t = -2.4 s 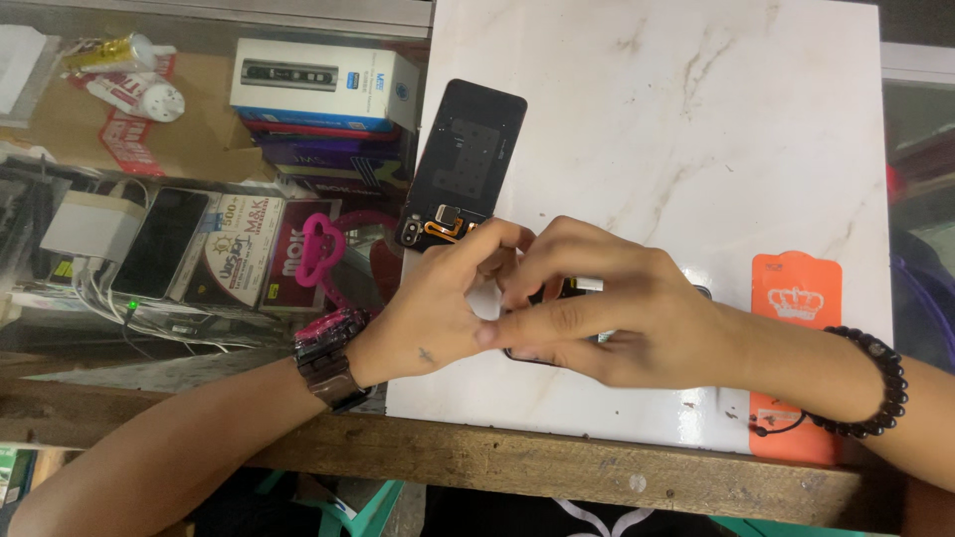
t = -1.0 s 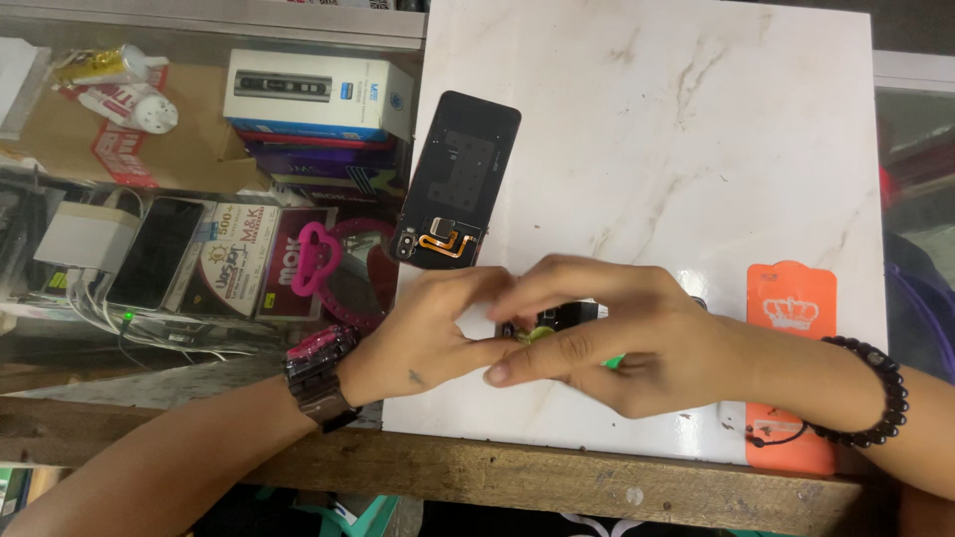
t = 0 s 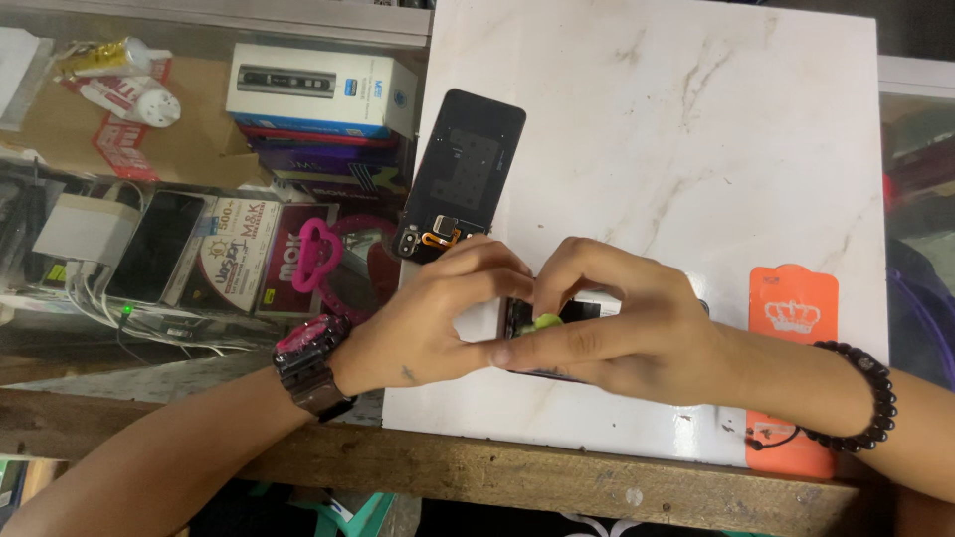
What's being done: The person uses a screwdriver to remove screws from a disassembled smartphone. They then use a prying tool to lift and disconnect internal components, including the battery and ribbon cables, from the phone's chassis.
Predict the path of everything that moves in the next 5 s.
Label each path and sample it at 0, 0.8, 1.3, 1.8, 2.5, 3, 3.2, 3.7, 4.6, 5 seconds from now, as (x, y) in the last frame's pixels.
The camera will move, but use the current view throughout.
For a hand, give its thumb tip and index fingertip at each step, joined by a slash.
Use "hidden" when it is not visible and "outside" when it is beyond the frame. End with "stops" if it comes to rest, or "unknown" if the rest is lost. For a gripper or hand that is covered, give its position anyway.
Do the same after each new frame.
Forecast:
green precision screwdriver: (546, 322) (536, 319) (553, 307) (622, 281) (547, 283) (544, 279) (542, 279) (538, 278) hidden hidden
left hand: (513, 353)/(527, 301) (525, 351)/(509, 313) (504, 341)/(493, 319) (503, 317)/(494, 301) (457, 248)/(458, 236) (507, 308)/(533, 237) (516, 313)/(532, 201) (537, 306)/(519, 264) (531, 323)/(549, 300) (547, 330)/(533, 286)
right hand: (522, 375)/(505, 361) (527, 366)/(506, 353) (569, 324)/(511, 331) (605, 305)/(569, 296) (549, 291)/(530, 250) (531, 309)/(509, 297) (540, 299)/(515, 289) (521, 327)/(508, 298) (538, 321)/(513, 315) (529, 330)/(512, 313)

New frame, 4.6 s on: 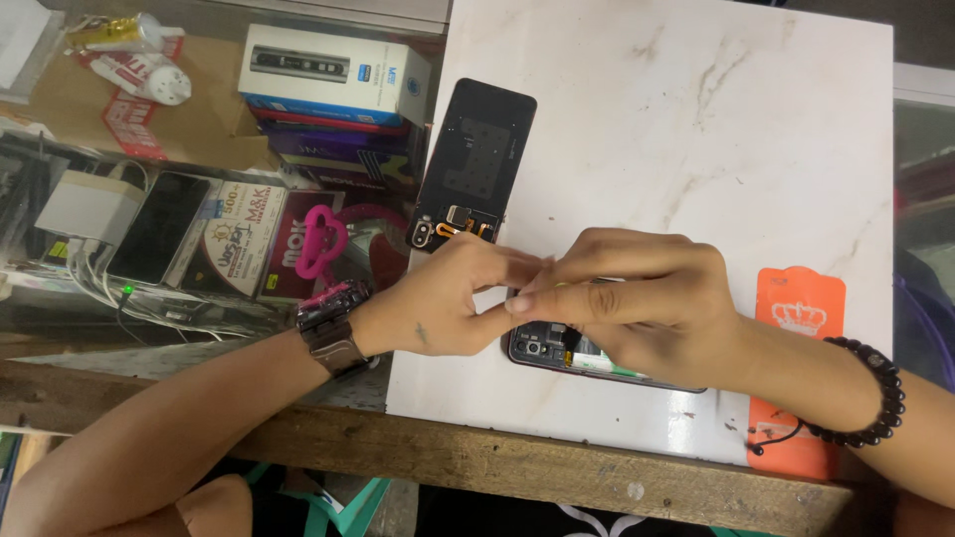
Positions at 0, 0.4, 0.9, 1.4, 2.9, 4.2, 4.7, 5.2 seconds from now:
green precision screwdriver: hidden hidden hidden hidden (546, 287) (646, 227) (631, 236) (631, 243)
left hand: (541, 318)/(559, 296) (556, 325)/(544, 281) (545, 305)/(536, 263) (541, 313)/(526, 277) (533, 312)/(536, 277) (463, 211)/(465, 202) (470, 218)/(476, 215) (504, 299)/(511, 231)
right hand: (550, 315)/(526, 307) (540, 324)/(525, 305) (541, 315)/(518, 288) (551, 310)/(520, 285) (537, 300)/(522, 257) (641, 232)/(689, 180) (621, 242)/(646, 197) (614, 256)/(638, 199)

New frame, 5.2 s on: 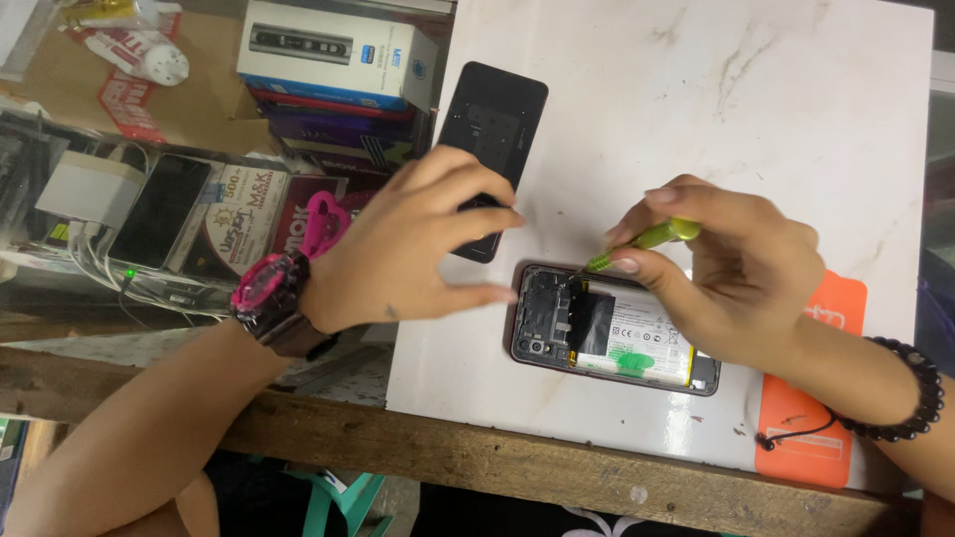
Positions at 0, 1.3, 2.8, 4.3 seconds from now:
green precision screwdriver: (645, 242) (638, 336) (643, 316) (627, 324)
left hand: (508, 296)/(517, 225) (519, 370)/(545, 277) (542, 391)/(562, 337) (574, 328)/(609, 265)
right hand: (625, 255)/(654, 195) (631, 333)/(594, 317) (588, 341)/(612, 322) (597, 340)/(663, 320)

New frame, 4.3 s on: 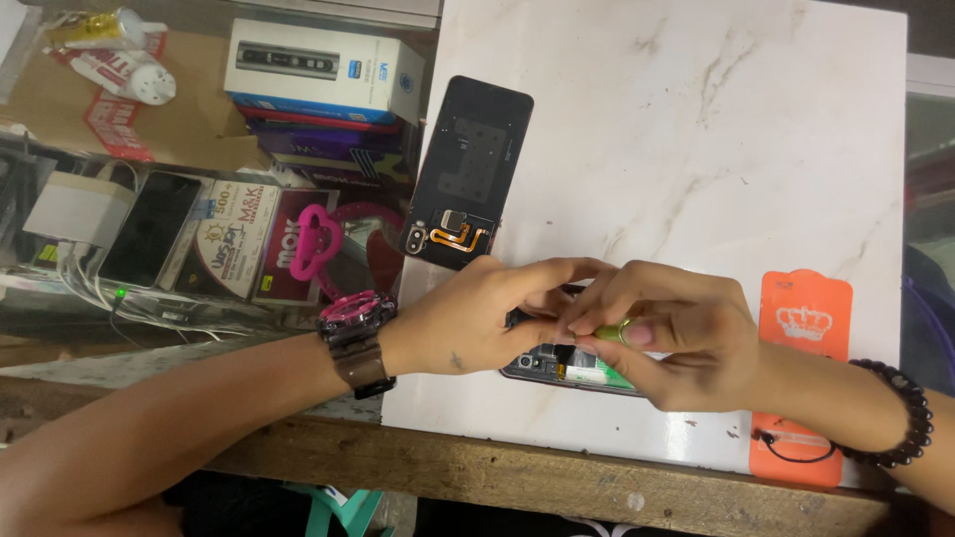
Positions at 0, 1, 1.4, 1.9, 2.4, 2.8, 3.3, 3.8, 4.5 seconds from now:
green precision screwdriver: (615, 331) (597, 323) (577, 325) (580, 330) (580, 331) (591, 338) (581, 348) (576, 345) (586, 336)
left hand: (565, 334)/(598, 271) (588, 345)/(583, 243) (581, 343)/(584, 271) (565, 346)/(547, 319) (575, 356)/(557, 316) (581, 355)/(565, 321) (571, 363)/(566, 323) (575, 362)/(555, 323) (558, 357)/(572, 333)
right hand: (586, 348)/(651, 327) (588, 340)/(617, 317) (575, 361)/(610, 333) (586, 345)/(611, 332) (585, 348)/(600, 344) (592, 351)/(614, 344) (584, 365)/(596, 355) (573, 377)/(595, 354) (579, 361)/(611, 357)

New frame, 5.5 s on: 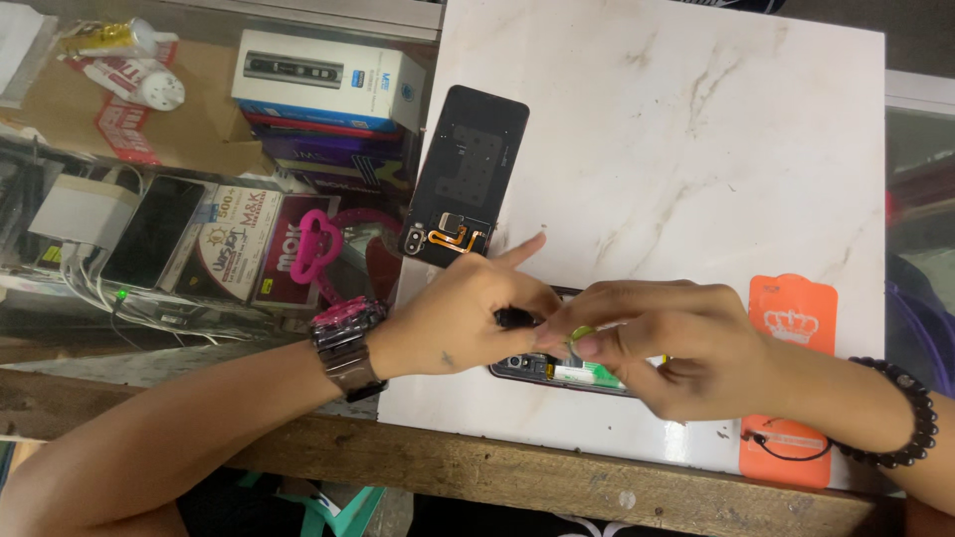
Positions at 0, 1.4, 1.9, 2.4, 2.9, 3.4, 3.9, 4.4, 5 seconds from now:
green precision screwdriver: (579, 336) (643, 291) (600, 312) (626, 305) (633, 278) (632, 306) (597, 309) (597, 299) (593, 297)
left hand: (555, 349)/(558, 332) (544, 347)/(544, 321) (546, 353)/(554, 306) (554, 327)/(550, 311) (468, 223)/(467, 218) (508, 395)/(530, 278) (510, 385)/(531, 278) stops
right hand: (583, 354)/(599, 344) (639, 307)/(694, 263) (583, 330)/(625, 303) (634, 321)/(694, 282) (613, 305)/(601, 265) (590, 353)/(572, 317) (582, 337)/(585, 308) (579, 325)/(568, 296) (575, 322)/(573, 298)

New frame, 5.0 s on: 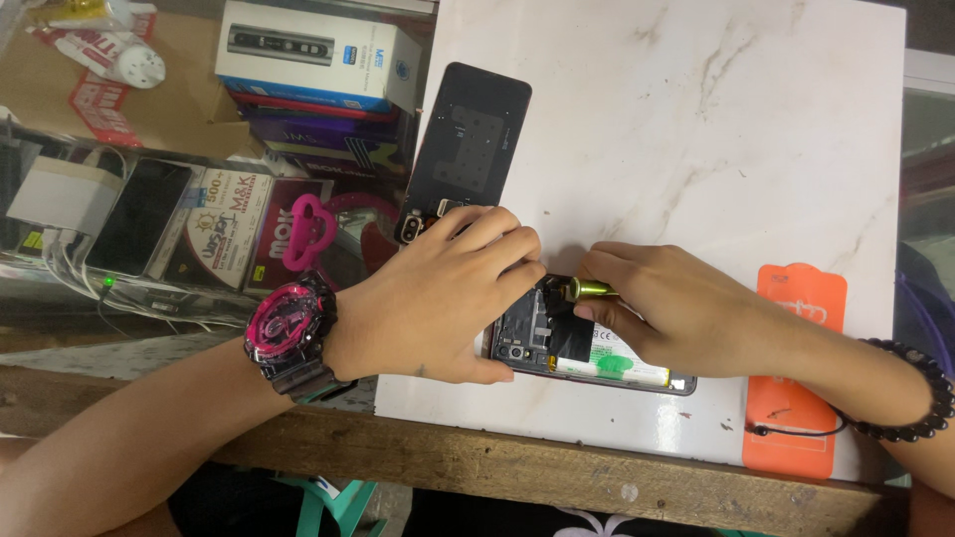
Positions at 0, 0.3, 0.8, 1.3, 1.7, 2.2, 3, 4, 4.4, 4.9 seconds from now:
green precision screwdriver: (594, 288) (593, 289) (591, 285) (562, 268) (560, 269) (697, 225) (681, 246) (676, 261) (690, 244) (677, 264)
left hand: (504, 373)/(530, 270) (505, 377)/(529, 271) (503, 380)/(528, 273) (555, 358)/(527, 281) (551, 333)/(512, 312) (523, 335)/(491, 333) stops
right hand: (575, 315)/(573, 289) (578, 312)/(584, 293) (571, 306)/(573, 289) (540, 297)/(559, 289) (535, 292)/(545, 288) (566, 291)/(625, 296) (559, 314)/(634, 316) (550, 317)/(623, 322) (566, 315)/(638, 322) (556, 327)/(626, 331)

